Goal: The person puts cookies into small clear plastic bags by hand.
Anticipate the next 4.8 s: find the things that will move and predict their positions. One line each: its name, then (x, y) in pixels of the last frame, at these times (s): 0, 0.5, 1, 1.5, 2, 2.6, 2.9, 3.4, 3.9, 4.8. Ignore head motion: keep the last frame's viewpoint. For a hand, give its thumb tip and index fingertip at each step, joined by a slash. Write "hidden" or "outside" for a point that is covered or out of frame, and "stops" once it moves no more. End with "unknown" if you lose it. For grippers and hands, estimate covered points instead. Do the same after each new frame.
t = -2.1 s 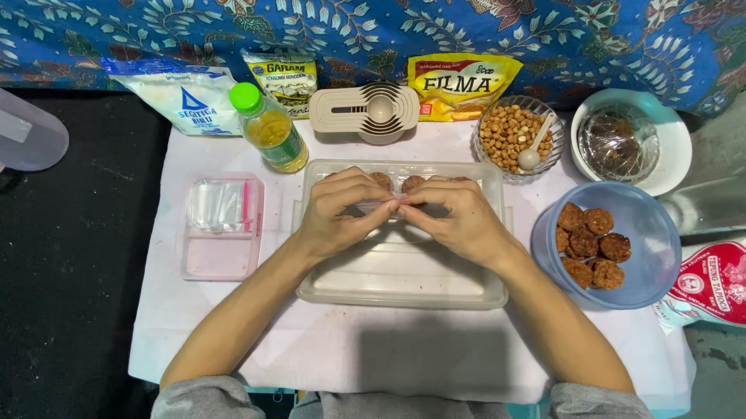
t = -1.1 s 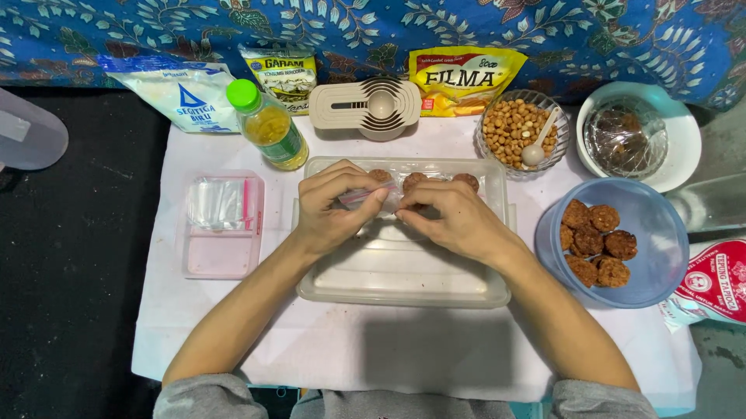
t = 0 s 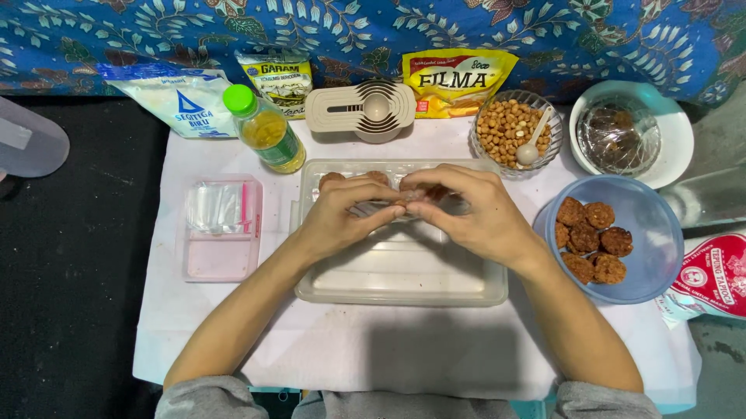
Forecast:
small clear zip bag with a cookie: (402, 201) (400, 200) (400, 204) (404, 208) (404, 214) (404, 199) (401, 195) (412, 198) (423, 196) (400, 200)
left hand: (404, 211)/(409, 200) (390, 193)/(395, 192) (402, 206)/(402, 202) (392, 200)/(395, 206) (411, 230)/(407, 157) (395, 210)/(383, 149) (394, 208)/(389, 160) (401, 235)/(404, 186) (397, 213)/(401, 170) (409, 212)/(410, 198)
right hand: (410, 205)/(403, 183) (415, 195)/(408, 173) (406, 200)/(397, 190) (421, 197)/(423, 195) (422, 208)/(415, 209) (422, 198)/(423, 161) (415, 201)/(416, 161) (430, 187)/(437, 152) (445, 180)/(451, 161) (418, 200)/(418, 166)

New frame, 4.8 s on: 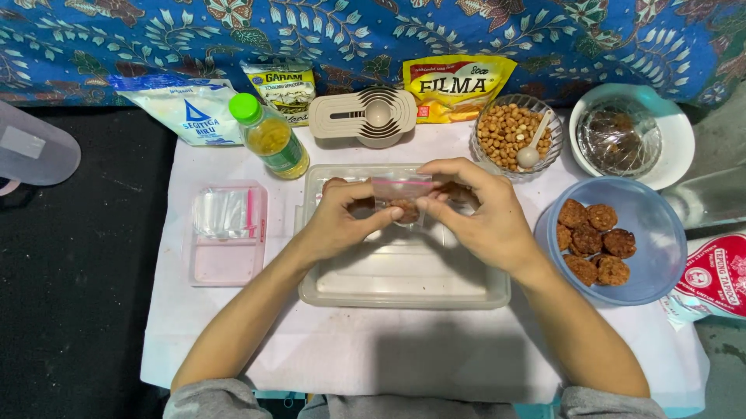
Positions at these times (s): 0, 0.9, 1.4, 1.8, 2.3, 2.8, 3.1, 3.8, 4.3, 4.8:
left hand: (412, 216)/(413, 202) (394, 199)/(390, 179) (392, 192)/(381, 198) (394, 197)/(396, 182) (396, 203)/(393, 184) (397, 206)/(385, 156) (393, 203)/(375, 144) (397, 208)/(371, 143) (398, 206)/(382, 153) (400, 207)/(387, 153)
right hand: (420, 204)/(420, 171) (412, 219)/(412, 157) (411, 212)/(411, 168) (414, 204)/(412, 168) (414, 200)/(416, 155) (408, 204)/(411, 159) (415, 194)/(421, 151) (417, 196)/(424, 148) (407, 210)/(414, 154) (410, 194)/(407, 169)

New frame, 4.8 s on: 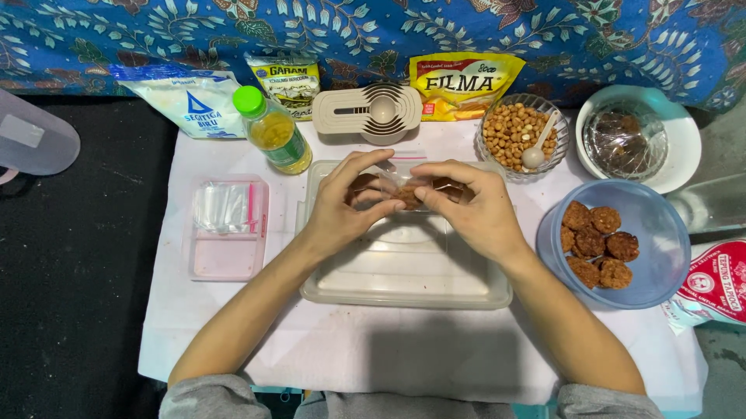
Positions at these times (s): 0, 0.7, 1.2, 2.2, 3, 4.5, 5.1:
left hand: (404, 205)/(392, 150) (406, 208)/(399, 163) (410, 206)/(403, 153) (385, 184)/(370, 145) (393, 192)/(380, 149) (386, 178)/(386, 175) (371, 164)/(371, 167)
right hand: (415, 192)/(412, 166) (412, 205)/(410, 182) (417, 199)/(421, 159) (419, 191)/(415, 180) (423, 184)/(421, 178) (414, 192)/(430, 160) (413, 194)/(426, 164)

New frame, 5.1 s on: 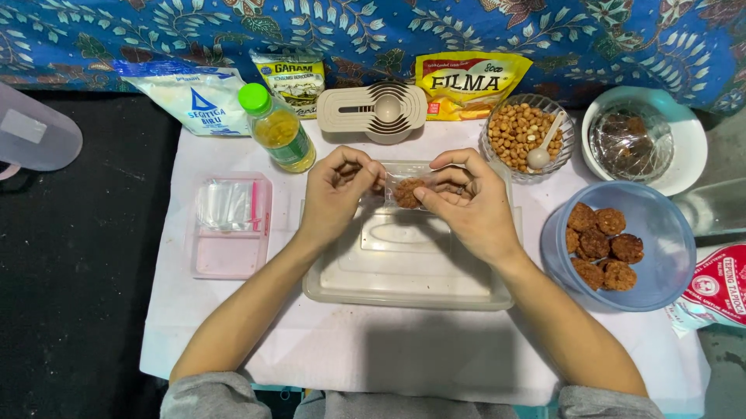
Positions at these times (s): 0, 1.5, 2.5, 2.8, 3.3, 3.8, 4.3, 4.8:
left hand: (376, 164)/(376, 166) (399, 196)/(389, 160) (389, 184)/(374, 151) (394, 187)/(378, 153) (391, 187)/(374, 152) (401, 195)/(383, 161) (399, 188)/(388, 161) (393, 185)/(383, 160)
right hand: (418, 194)/(432, 164) (436, 179)/(444, 157) (431, 182)/(440, 158) (420, 187)/(419, 174) (421, 184)/(418, 184) (419, 192)/(428, 175) (414, 197)/(429, 160) (414, 198)/(429, 161)

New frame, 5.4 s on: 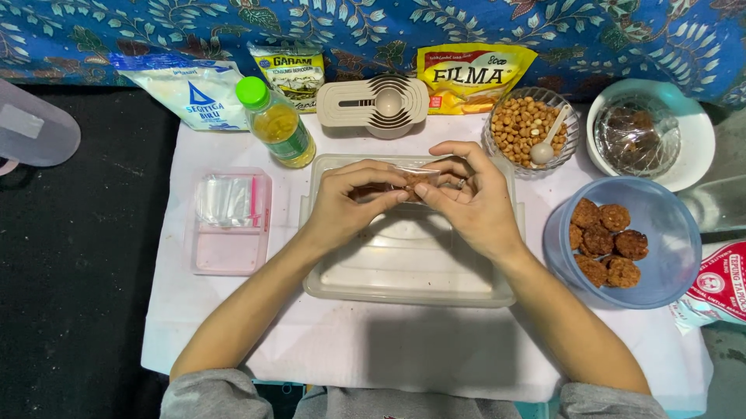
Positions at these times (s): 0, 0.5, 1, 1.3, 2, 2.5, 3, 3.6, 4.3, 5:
small clear zip bag with a cookie: (414, 185) (411, 184) (403, 181) (402, 178) (404, 181) (409, 188) (409, 187) (432, 168) (427, 182) (421, 184)
left hand: (408, 197)/(407, 182) (394, 178)/(391, 155) (401, 188)/(386, 145) (400, 185)/(382, 142) (399, 188)/(384, 147) (392, 178)/(395, 155) (400, 190)/(390, 150) (389, 170)/(386, 146) (402, 196)/(407, 185) (407, 197)/(416, 188)
right hand: (419, 190)/(434, 150) (416, 193)/(432, 151) (422, 183)/(435, 162) (422, 182)/(423, 172) (424, 183)/(422, 179) (418, 191)/(435, 166) (420, 189)/(434, 165) (448, 165)/(469, 143) (430, 184)/(444, 173) (434, 180)/(430, 175)

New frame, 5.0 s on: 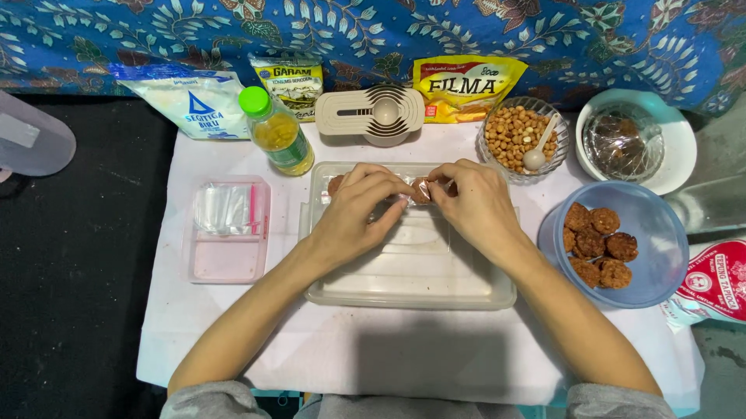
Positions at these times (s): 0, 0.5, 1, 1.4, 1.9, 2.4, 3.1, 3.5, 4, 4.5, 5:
empty clear zip bag: (224, 208) (224, 208) (224, 208) (224, 208) (224, 208) (224, 208) (245, 211) (241, 216) (235, 202) (236, 206) (231, 217)
left hand: (407, 203)/(415, 194) (407, 201)/(413, 194) (406, 200)/(411, 193) (404, 199)/(411, 192) (404, 209)/(409, 207) (220, 198)/(222, 207) (227, 209)/(211, 219) (225, 201)/(213, 192) (215, 221)/(233, 214) (208, 220)/(231, 193) (190, 229)/(224, 198)
right hand: (432, 187)/(427, 182) (427, 207)/(421, 192) (427, 207)/(425, 194) (431, 202)/(429, 200) (437, 194)/(433, 194) (479, 250)/(465, 201) (534, 267)/(527, 197) (528, 275)/(518, 202) (530, 273)/(519, 203) (527, 272)/(517, 203) (523, 267)/(513, 201)

